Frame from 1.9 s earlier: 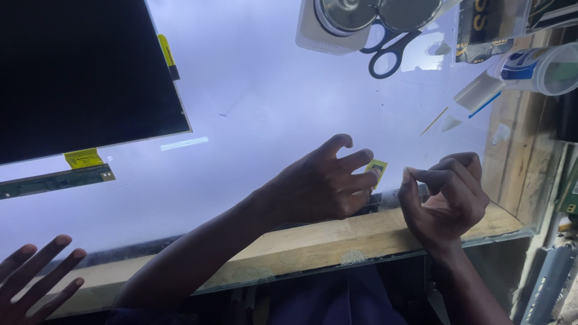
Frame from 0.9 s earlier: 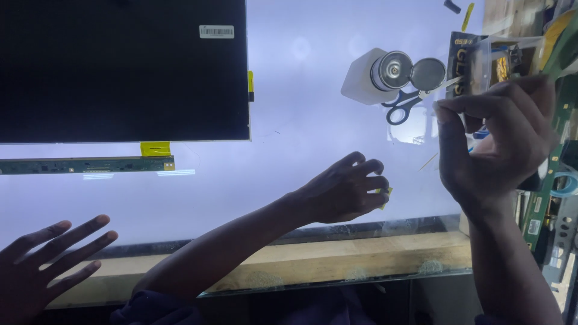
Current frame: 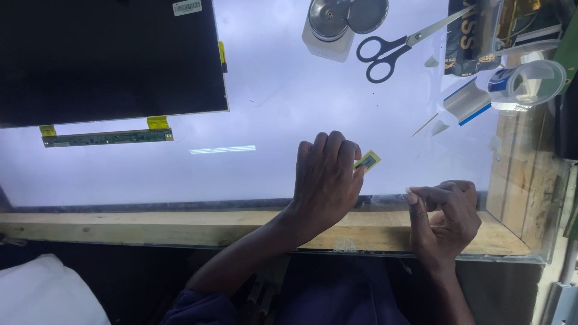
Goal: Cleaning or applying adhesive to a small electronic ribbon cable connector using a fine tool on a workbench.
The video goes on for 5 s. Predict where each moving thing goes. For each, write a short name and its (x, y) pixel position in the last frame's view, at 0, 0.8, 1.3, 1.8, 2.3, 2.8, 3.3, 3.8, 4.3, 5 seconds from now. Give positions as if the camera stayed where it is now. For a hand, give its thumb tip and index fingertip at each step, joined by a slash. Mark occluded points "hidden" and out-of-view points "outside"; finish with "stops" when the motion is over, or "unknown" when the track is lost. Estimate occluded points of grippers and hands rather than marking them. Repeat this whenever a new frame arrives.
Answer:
small yellow ribbon connector film: (367, 162) (368, 154) (360, 149) (359, 149) (364, 152) stops
tiny white cotton wad: (407, 190) hidden hidden hidden (363, 173) (377, 166) (366, 168) (373, 165) (376, 164) (365, 166)
left hand: (358, 166)/(352, 159) (367, 161)/(340, 159) (351, 149)/(335, 161) (354, 149)/(335, 161) (368, 164)/(334, 160) (360, 156)/(334, 158) (355, 152)/(334, 158) (356, 152)/(334, 156) (357, 151)/(334, 155) (352, 148)/(336, 155)
right hand: (411, 188)/(413, 194) (361, 166)/(362, 174) (361, 165)/(361, 175) (363, 168)/(362, 178) (367, 169)/(368, 175) (379, 164)/(382, 173) (372, 165)/(369, 174) (382, 162)/(378, 175) (385, 162)/(381, 174) (373, 164)/(367, 173)

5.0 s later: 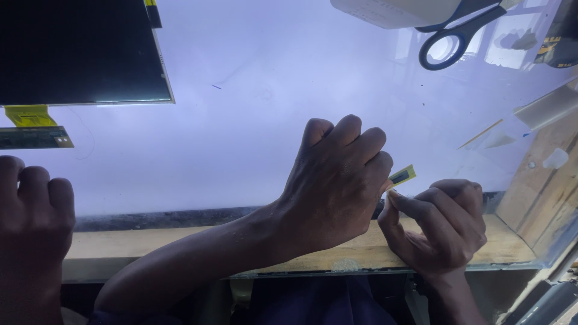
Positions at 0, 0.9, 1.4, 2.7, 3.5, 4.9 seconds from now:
small yellow ribbon connector film: (402, 176) (399, 175) (400, 175) (399, 186) (395, 194) (397, 180)
tiny white cotton wad: (390, 190) (385, 197) (388, 193) (442, 208) hidden (385, 195)
left hand: (378, 169)/(361, 186) (379, 171)/(358, 186) (373, 169)/(359, 187) (375, 174)/(354, 194) (384, 187)/(353, 197) (366, 173)/(359, 191)
right hand: (401, 187)/(395, 202) (392, 195)/(391, 209) (392, 189)/(391, 204) (450, 214)/(457, 213) outside (392, 193)/(391, 204)

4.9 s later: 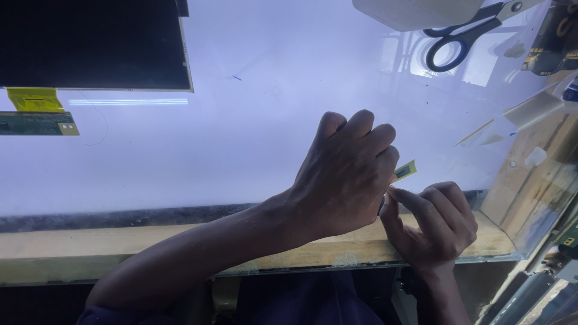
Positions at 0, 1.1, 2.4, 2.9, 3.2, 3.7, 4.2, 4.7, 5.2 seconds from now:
small yellow ribbon connector film: (404, 171) (404, 170) (411, 171) (415, 169) stops
tiny white cotton wad: (389, 187) hidden (409, 185) (410, 180) (416, 181) (418, 177) (417, 176) (426, 179) (429, 176)
left hand: (373, 166)/(368, 181) (375, 166)/(369, 181) (392, 169)/(375, 176) (393, 168)/(379, 174) (395, 169)/(384, 173) stops
right hand: (395, 185)/(395, 195) (396, 184)/(395, 191) (422, 183)/(415, 197) (419, 177)/(416, 191) (425, 178)/(423, 193) (426, 173)/(423, 189) (425, 172)/(419, 187) (436, 174)/(432, 194) (437, 171)/(436, 193)

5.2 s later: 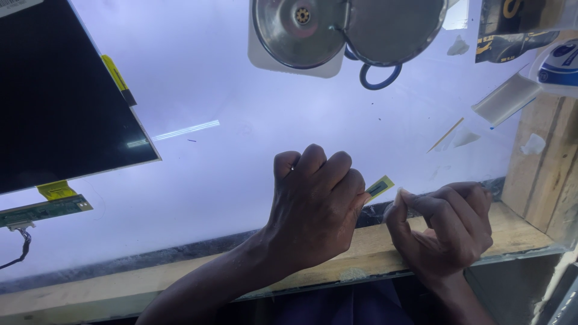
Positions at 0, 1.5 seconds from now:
small yellow ribbon connector film: (378, 188) (362, 212)
tiny white cotton wad: (400, 190) (305, 167)
left hand: (358, 189)/(342, 199) (350, 210)/(327, 218)
right hand: (409, 183)/(409, 208) (326, 146)/(318, 193)

